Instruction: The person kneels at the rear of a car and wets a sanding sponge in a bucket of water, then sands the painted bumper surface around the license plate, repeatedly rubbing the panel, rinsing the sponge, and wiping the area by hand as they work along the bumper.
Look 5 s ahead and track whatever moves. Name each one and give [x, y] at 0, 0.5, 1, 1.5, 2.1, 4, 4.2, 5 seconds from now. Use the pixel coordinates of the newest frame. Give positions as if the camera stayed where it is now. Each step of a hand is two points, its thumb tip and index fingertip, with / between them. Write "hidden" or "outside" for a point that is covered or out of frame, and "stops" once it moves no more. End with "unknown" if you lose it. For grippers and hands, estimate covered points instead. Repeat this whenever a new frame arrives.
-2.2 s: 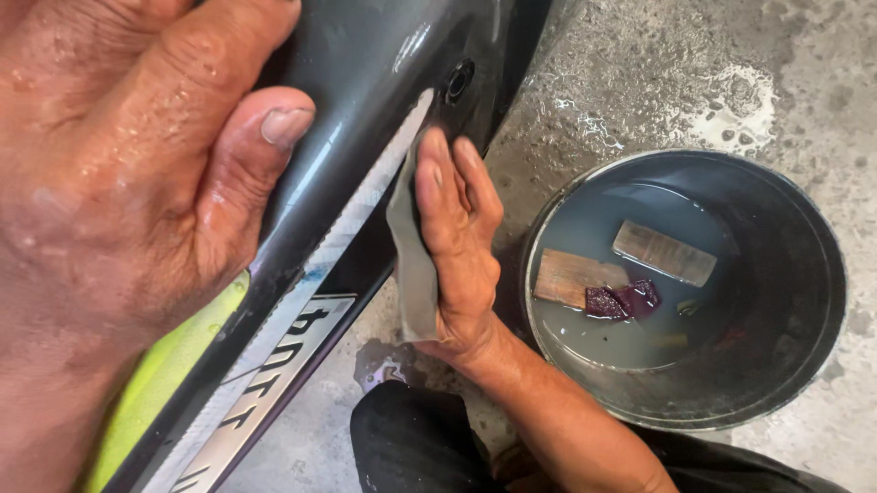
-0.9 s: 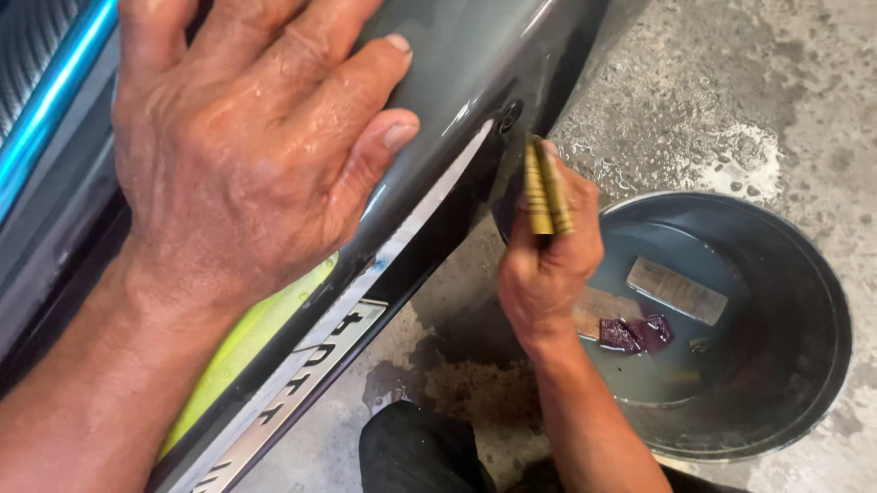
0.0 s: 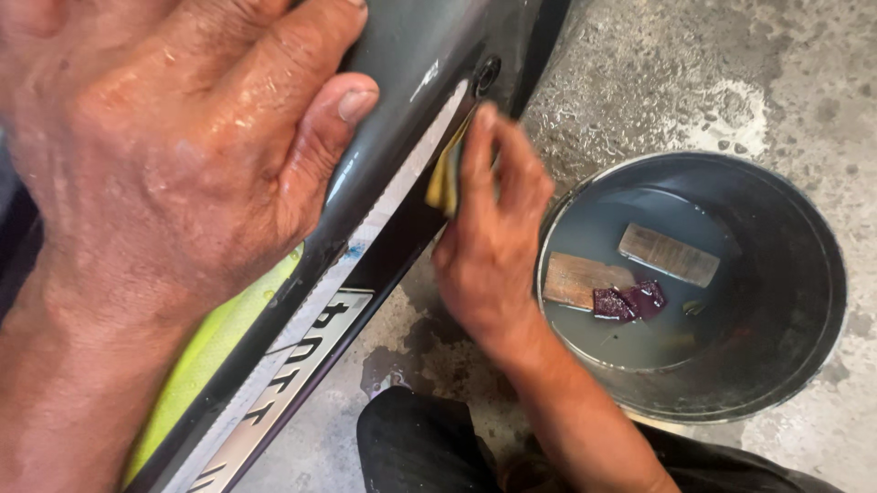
folded gray sandpaper with yellow backing: [448, 171] [532, 166] [552, 96] [529, 130] [526, 120] [468, 98] [499, 97] [552, 13]
right hand: [490, 178]/[497, 97] [542, 161]/[548, 122] [496, 96]/[512, 120] [479, 124]/[494, 145] [476, 101]/[506, 116] [482, 74]/[484, 66] [492, 73]/[499, 50] [479, 0]/[531, 10]

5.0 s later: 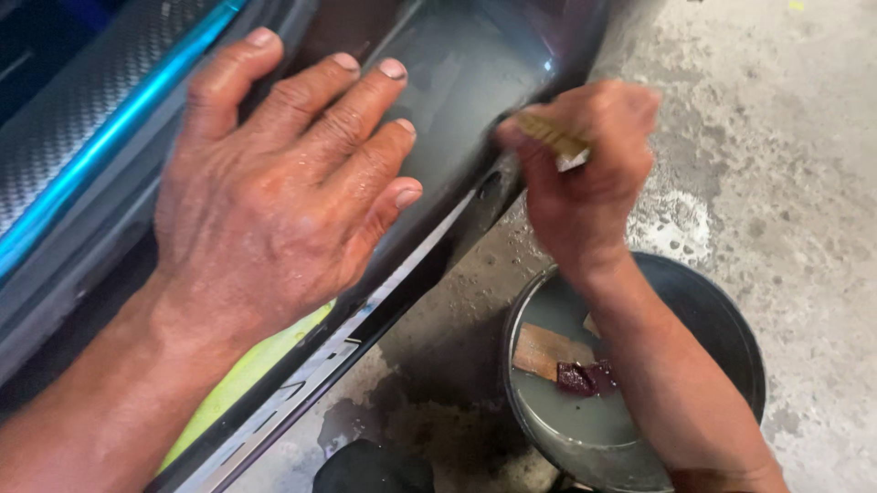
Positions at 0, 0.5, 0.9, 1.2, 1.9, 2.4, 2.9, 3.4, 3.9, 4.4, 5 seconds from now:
folded gray sandpaper with yellow backing: [551, 138] [576, 59] outside outside [457, 78] [447, 86] [475, 137] [618, 331] [629, 303] [643, 267] outside
left hand: [395, 195]/[375, 149] [425, 198]/[394, 125] [424, 199]/[386, 126] [427, 196]/[396, 126] [367, 158]/[378, 150] [365, 166]/[371, 178] [375, 182]/[397, 142] [443, 237]/[456, 138] [468, 182]/[486, 98] [500, 214]/[474, 101] [452, 243]/[402, 144]
right hand: [498, 121]/[535, 134] [549, 71]/[583, 69] [573, 20]/outside outside [497, 106]/[452, 41] [480, 99]/[428, 22] [528, 163]/[483, 84] [604, 347]/[589, 331] [572, 369]/[566, 359] [619, 235]/[601, 235] [550, 51]/[506, 10]

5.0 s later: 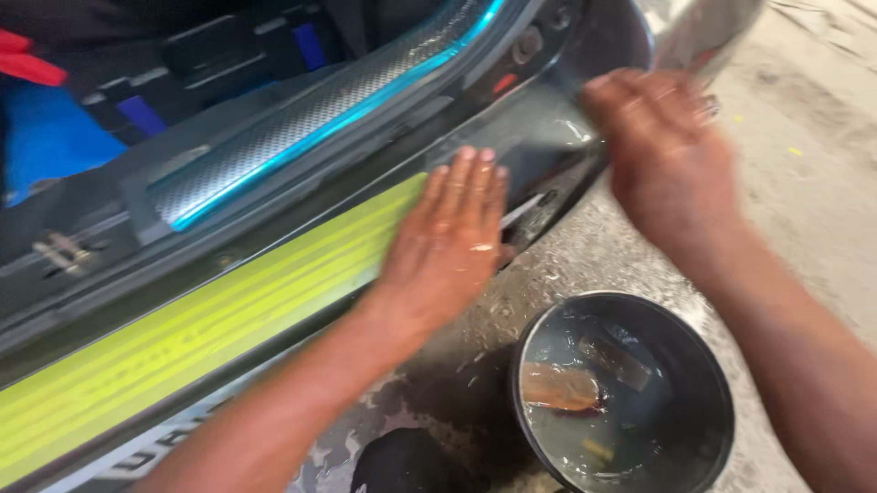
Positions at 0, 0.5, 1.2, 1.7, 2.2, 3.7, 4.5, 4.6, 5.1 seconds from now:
folded gray sandpaper with yellow backing: [603, 93] [576, 151] [575, 145] [556, 164] [560, 156] [614, 99] [640, 101] [639, 93] [578, 98]
left hand: [511, 245]/[496, 167] [488, 252]/[467, 193] [482, 243]/[466, 204] [408, 180]/[419, 162] [414, 189]/[426, 165] [479, 232]/[470, 180] [478, 224]/[471, 180] [477, 219]/[467, 180] [464, 200]/[456, 179]
right hand: [609, 127]/[589, 99] [568, 207]/[544, 152] [549, 199]/[526, 144] [513, 188]/[484, 140] [519, 173]/[489, 127] [581, 134]/[568, 93] [580, 151]/[554, 107] [580, 147]/[555, 96] [553, 134]/[524, 113]

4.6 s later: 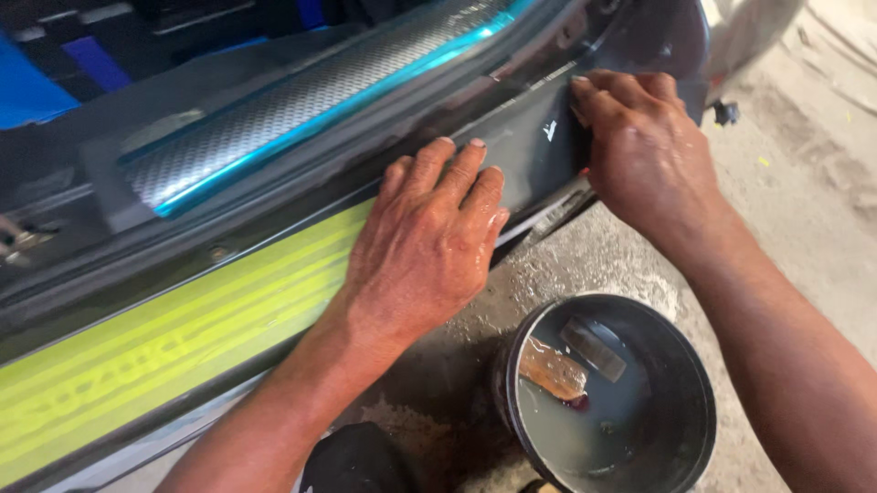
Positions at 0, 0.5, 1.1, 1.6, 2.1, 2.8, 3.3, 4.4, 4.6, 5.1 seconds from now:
folded gray sandpaper with yellow backing: [671, 93] [607, 92] [585, 127] [556, 128] [647, 100] [652, 101] [671, 102] [586, 203] [657, 160] [636, 252]
left hand: [499, 217]/[491, 172] [489, 196]/[480, 171] [481, 188]/[475, 163] [433, 153]/[436, 149] [449, 165]/[453, 149] [468, 197]/[481, 146] [466, 208]/[486, 154] [497, 221]/[495, 174] [491, 226]/[501, 178] [549, 207]/[549, 132]
right hand: [601, 145]/[581, 88] [575, 128]/[546, 103] [538, 161]/[506, 128] [522, 175]/[499, 152] [565, 139]/[536, 91] [583, 139]/[557, 86] [591, 132]/[573, 79] [563, 226]/[533, 170] [613, 198]/[593, 150] [639, 262]/[636, 231]

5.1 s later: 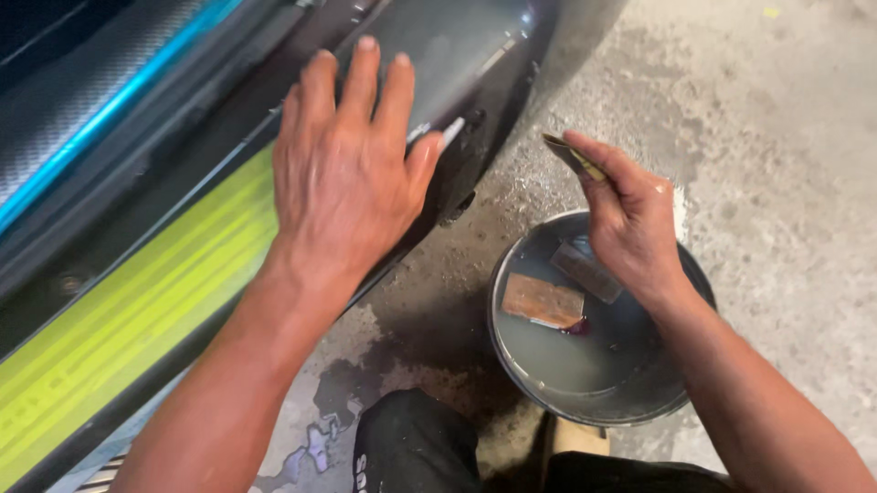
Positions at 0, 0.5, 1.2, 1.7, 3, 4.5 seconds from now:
folded gray sandpaper with yellow backing: [575, 159] [523, 193] [514, 265] [564, 225] [576, 67] [505, 70]
left hand: [440, 136]/[404, 48] [505, 148]/[481, 142] [500, 288]/[488, 264] [480, 212]/[460, 156] [382, 227]/[366, 141] [402, 158]/[360, 99]
right hand: [582, 169]/[570, 135] [526, 189]/[518, 166] [515, 281]/[505, 245] [548, 240]/[544, 229] [523, 117]/[527, 98] [487, 99]/[483, 87]

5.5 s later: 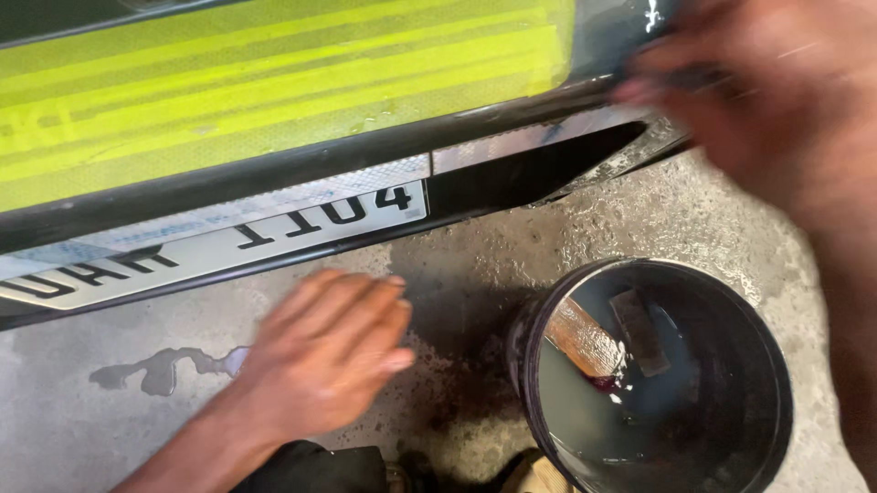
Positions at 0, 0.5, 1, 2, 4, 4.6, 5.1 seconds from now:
folded gray sandpaper with yellow backing: [678, 71] [738, 32] outside [666, 205] hidden [647, 171] [627, 170]
left hand: [394, 353]/[381, 317] [321, 316]/[336, 310] [256, 330]/[270, 280] [552, 234]/[581, 175] [482, 371]/[493, 340] [478, 363]/[493, 337] [476, 357]/[489, 332]
right hand: [630, 89]/[642, 59] [653, 68]/[662, 44] outside [647, 180]/[678, 182] unknown

